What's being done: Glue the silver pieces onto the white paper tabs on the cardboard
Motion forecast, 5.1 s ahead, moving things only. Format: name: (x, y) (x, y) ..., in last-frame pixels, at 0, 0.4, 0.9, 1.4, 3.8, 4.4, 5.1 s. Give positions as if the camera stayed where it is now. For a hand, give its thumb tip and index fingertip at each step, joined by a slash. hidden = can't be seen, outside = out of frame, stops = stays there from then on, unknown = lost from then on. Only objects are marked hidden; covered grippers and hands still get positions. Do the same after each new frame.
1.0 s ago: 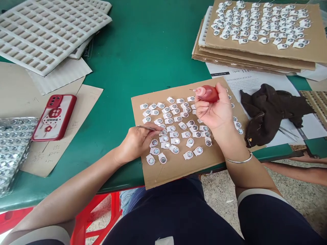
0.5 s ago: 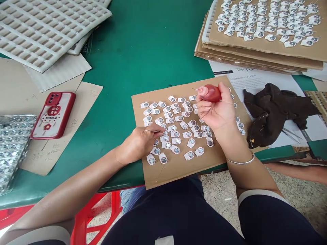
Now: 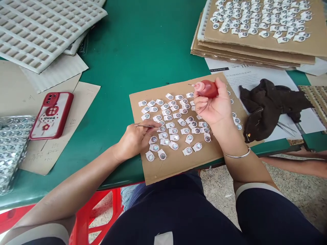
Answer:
red glue squeeze bottle: (207, 88) (207, 88) (207, 88) (208, 88) (209, 80) (213, 86) (305, 122)
metal tweezers: (147, 126) (152, 132) (155, 137) (151, 138) hidden (104, 107) (102, 112)
left hand: (157, 130)/(160, 130) (159, 137)/(161, 140) (159, 138)/(165, 137) (160, 145)/(164, 145) unknown
right hand: (215, 77)/(203, 83) (217, 75)/(202, 84) (216, 75)/(201, 84) (220, 75)/(200, 78) (219, 71)/(209, 77) (227, 75)/(208, 81) (313, 114)/(314, 116)

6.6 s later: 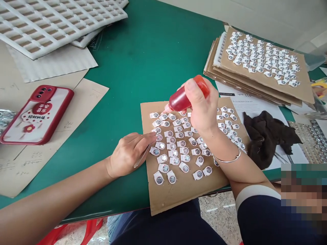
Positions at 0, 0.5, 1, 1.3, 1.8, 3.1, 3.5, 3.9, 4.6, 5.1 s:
red glue squeeze bottle: (185, 96) (173, 106) (164, 114) (163, 115) (163, 116) (164, 114) (166, 113) (166, 112) (166, 113) (189, 107)
metal tweezers: (144, 154) (151, 158) (157, 166) (156, 167) (156, 167) (156, 166) (155, 165) (155, 165) (154, 162) (140, 145)
left hand: (151, 146)/(159, 140) (153, 147)/(158, 143) (156, 149)/(159, 146) (155, 150)/(159, 146) (156, 149)/(158, 147) (156, 149)/(159, 146) (155, 148)/(158, 146) (155, 149)/(159, 146) (154, 147)/(159, 146) (151, 141)/(154, 138)
right hand: (187, 78)/(184, 93) (165, 99)/(171, 103) (151, 116)/(161, 113) (150, 117)/(161, 115) (151, 119)/(161, 115) (152, 117)/(162, 114) (152, 115)/(163, 112) (152, 115)/(164, 111) (151, 117)/(165, 113) (177, 108)/(183, 99)

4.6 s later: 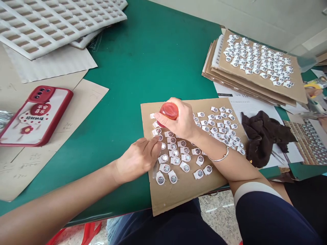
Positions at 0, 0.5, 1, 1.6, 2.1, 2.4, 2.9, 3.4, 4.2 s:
red glue squeeze bottle: (168, 113) (191, 107) (184, 125) (182, 126) (182, 127) stops
metal tweezers: (155, 162) (142, 145) (142, 149) (141, 147) (141, 147) (141, 147) (141, 146) (139, 140) (135, 127)
left hand: (155, 147)/(160, 146) (152, 141)/(156, 138) (153, 143)/(157, 139) (152, 141)/(155, 138) (151, 141)/(156, 139) (152, 141)/(156, 138) (151, 141)/(156, 138) (151, 137)/(154, 135) (151, 130)/(150, 130)
right hand: (153, 117)/(166, 114) (179, 108)/(184, 100) (178, 126)/(181, 119) (176, 127)/(179, 119) (175, 129)/(179, 122) (175, 131)/(178, 123) (174, 133)/(178, 124) (177, 131)/(180, 124) (176, 130)/(178, 124)

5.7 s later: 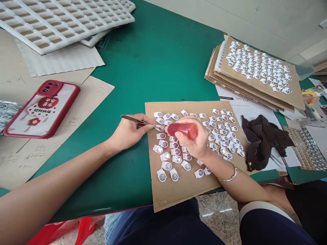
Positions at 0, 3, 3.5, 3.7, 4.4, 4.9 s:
red glue squeeze bottle: (182, 130) (241, 112) (245, 108) (234, 97) (212, 96) (204, 101)
metal tweezers: (139, 121) hidden (138, 105) (137, 106) (149, 140) (146, 140)
right hand: (175, 134)/(179, 124) (250, 105)/(240, 107) (258, 100)/(237, 105) (248, 87)/(222, 93) (235, 75)/(201, 96) (213, 86)/(196, 99)

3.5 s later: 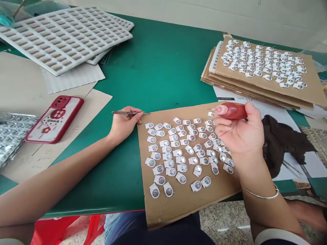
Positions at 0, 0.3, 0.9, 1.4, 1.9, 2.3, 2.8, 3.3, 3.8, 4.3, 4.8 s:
red glue squeeze bottle: (231, 111) (214, 100) (188, 101) (182, 106) (173, 111) (164, 119) (161, 123) stops
metal tweezers: (129, 113) (125, 114) (135, 145) (132, 146) (136, 152) (143, 165) (142, 167) stops
left hand: (143, 113)/(141, 112) (142, 114)/(141, 112) (145, 141)/(151, 138) (144, 142)/(148, 138) (144, 144)/(150, 143) (149, 149)/(148, 153) stops
right hand: (245, 101)/(222, 107) (225, 89)/(202, 96) (203, 80)/(180, 101) (186, 91)/(177, 104) (171, 102)/(171, 107) (155, 121)/(161, 117) (152, 127)/(157, 121) (152, 127)/(157, 122) (153, 127)/(158, 122) (153, 126)/(158, 121) (153, 125)/(158, 120)

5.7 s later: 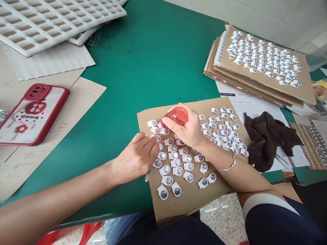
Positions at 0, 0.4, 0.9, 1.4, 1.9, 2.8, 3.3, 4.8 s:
red glue squeeze bottle: (175, 117) (175, 117) (180, 113) (188, 126) (183, 130) stops
metal tweezers: (149, 169) (149, 168) (143, 151) (138, 131) stops
left hand: (156, 150)/(155, 150) (156, 149)/(154, 151) (150, 142)/(156, 143) (150, 133)/(154, 134) stops
right hand: (163, 121)/(170, 116) (163, 121)/(170, 116) (167, 115)/(175, 110) (180, 129)/(183, 120) (177, 131)/(181, 124) (174, 132)/(179, 125) stops

